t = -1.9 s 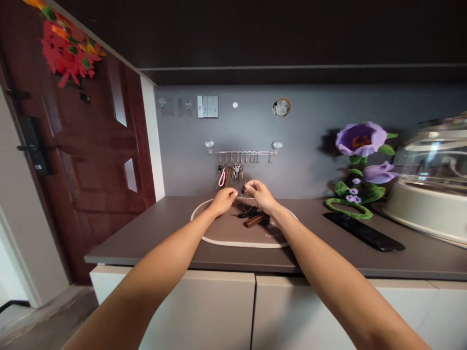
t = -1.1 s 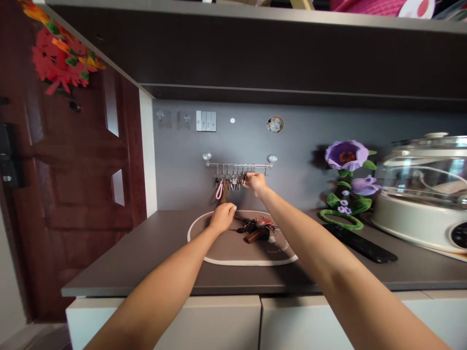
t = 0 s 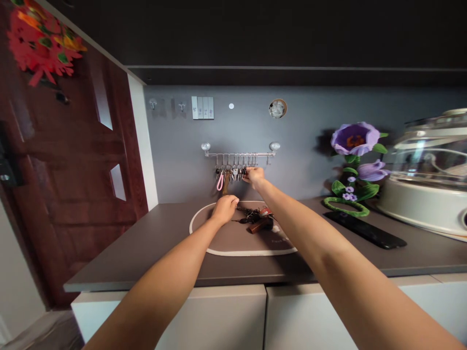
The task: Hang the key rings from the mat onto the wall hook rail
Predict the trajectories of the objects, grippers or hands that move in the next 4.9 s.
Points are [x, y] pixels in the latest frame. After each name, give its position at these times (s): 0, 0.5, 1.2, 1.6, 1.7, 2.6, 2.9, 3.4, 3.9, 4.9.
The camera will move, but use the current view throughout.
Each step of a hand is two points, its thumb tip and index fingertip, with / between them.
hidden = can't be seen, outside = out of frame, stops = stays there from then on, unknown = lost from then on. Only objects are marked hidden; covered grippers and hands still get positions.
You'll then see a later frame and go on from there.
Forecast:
key bunch with brown leather strap: [258, 225] [258, 225] [258, 225] [258, 225] [258, 225] [254, 220] [246, 216] [244, 214] stops
left hand: [237, 199]/[239, 206] [239, 202]/[242, 208] [246, 211]/[246, 211] [245, 226]/[247, 217] [245, 226]/[247, 218] [242, 203]/[240, 208] [237, 195]/[237, 198] [229, 187]/[232, 190] [229, 189]/[231, 189] [236, 190]/[234, 193]
right hand: [247, 169]/[246, 169] [246, 171]/[246, 169] [247, 180]/[247, 177] [252, 191]/[251, 188] [253, 194]/[252, 191] [256, 195]/[254, 195] [255, 195]/[253, 195] [251, 196]/[249, 194] [244, 199]/[243, 196] [247, 200]/[245, 198]

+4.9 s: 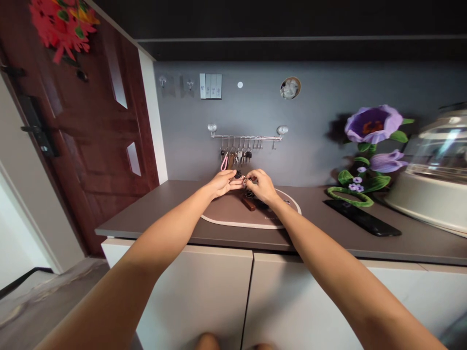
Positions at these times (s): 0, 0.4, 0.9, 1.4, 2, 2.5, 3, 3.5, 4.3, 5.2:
key bunch with brown leather strap: [246, 192] [246, 191] [252, 188] [256, 177] [257, 160] [254, 161] [255, 162] [255, 163] stops
left hand: [238, 171]/[236, 173] [238, 171]/[238, 173] [244, 177]/[244, 178] [242, 178]/[243, 184] [238, 175]/[239, 182] [238, 176]/[239, 182] [239, 176]/[239, 183] [240, 178]/[241, 184] [248, 193]/[251, 192] [244, 198]/[244, 200]
right hand: [247, 181]/[246, 179] [248, 177]/[247, 179] [254, 169]/[252, 171] [260, 156]/[259, 162] [262, 141]/[261, 145] [259, 144]/[258, 148] [259, 146]/[258, 150] [258, 151]/[257, 152] [262, 168]/[260, 166] [265, 183]/[260, 180]

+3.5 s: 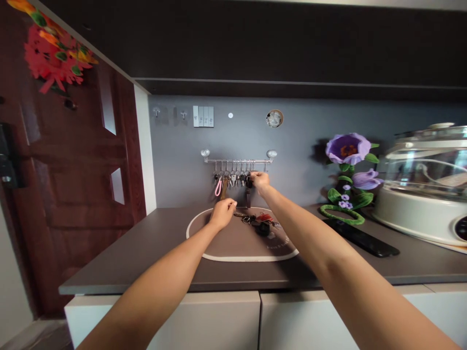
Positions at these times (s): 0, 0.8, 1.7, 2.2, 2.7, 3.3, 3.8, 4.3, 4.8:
bunch of silver keys: [250, 220] [250, 220] [248, 220] [247, 219] [244, 219] [245, 216] [245, 215] [246, 216] [246, 211]
left hand: [236, 203]/[237, 208] [244, 219]/[247, 217] [241, 224]/[241, 227] [237, 215]/[239, 219] [238, 206]/[237, 209] [236, 202]/[234, 203] [238, 201]/[237, 202] [243, 199]/[239, 203] [241, 197]/[242, 200]
right hand: [250, 173]/[249, 175] [256, 191]/[254, 189] [260, 206]/[255, 204] [257, 207]/[252, 205] [257, 207]/[251, 207] [251, 208]/[246, 205] [247, 206]/[244, 205] [246, 205]/[244, 206] [251, 198]/[248, 201]

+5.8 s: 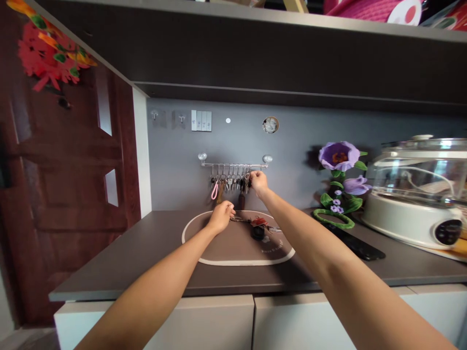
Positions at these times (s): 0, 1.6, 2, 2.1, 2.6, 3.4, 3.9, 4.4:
key bunch with black remote fob: [258, 232] [258, 232] [259, 229] [259, 230] [254, 228] [244, 218] [239, 213] [241, 210]
left hand: [233, 206]/[234, 209] [250, 218]/[246, 217] [266, 232]/[252, 233] [268, 237]/[252, 232] [259, 236]/[248, 233] [239, 207]/[237, 215] [230, 198]/[230, 206] [229, 197]/[234, 204]
right hand: [251, 172]/[250, 174] [261, 196]/[260, 192] [268, 213]/[264, 211] [267, 214]/[263, 213] [265, 216]/[262, 216] [263, 215]/[259, 214] [257, 215]/[254, 212] [253, 217]/[252, 218]

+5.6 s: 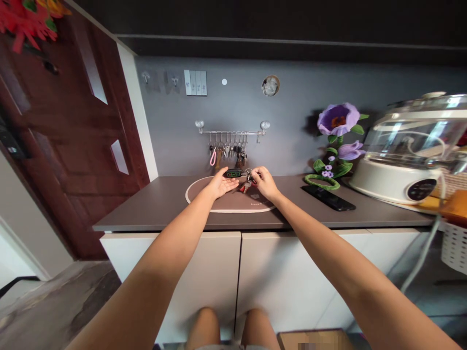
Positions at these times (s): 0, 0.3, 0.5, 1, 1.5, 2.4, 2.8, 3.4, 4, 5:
key bunch with black remote fob: [239, 176] [243, 175] [244, 172] [252, 159] [249, 153] stops
small key ring with red tag: [255, 182] [255, 182] [255, 182] [255, 182] [255, 182] [255, 182] [255, 182] [255, 182] [253, 180] [249, 174]
left hand: [227, 168]/[233, 174] [232, 171]/[237, 178] [234, 169]/[238, 178] [235, 171]/[236, 178] [234, 171]/[235, 178] [233, 172]/[235, 178] [235, 175]/[238, 177] [236, 179]/[238, 180] stops
right hand: [253, 171]/[252, 176] [256, 166]/[255, 170] [255, 159]/[253, 164] [258, 145]/[256, 149] [253, 137]/[251, 142] [253, 145]/[251, 147] [256, 151]/[254, 151] [254, 181]/[255, 182] [250, 180]/[253, 184] [250, 170]/[250, 171]

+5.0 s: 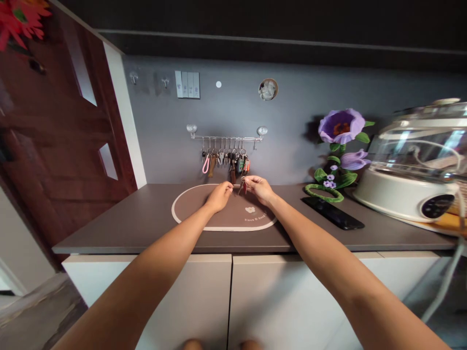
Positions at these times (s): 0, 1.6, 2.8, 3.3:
small key ring with red tag: [243, 186] hidden [254, 157] [254, 157]
left hand: [230, 189]/[234, 189] [233, 189]/[235, 190] [220, 213]/[204, 175] [218, 197]/[200, 172]

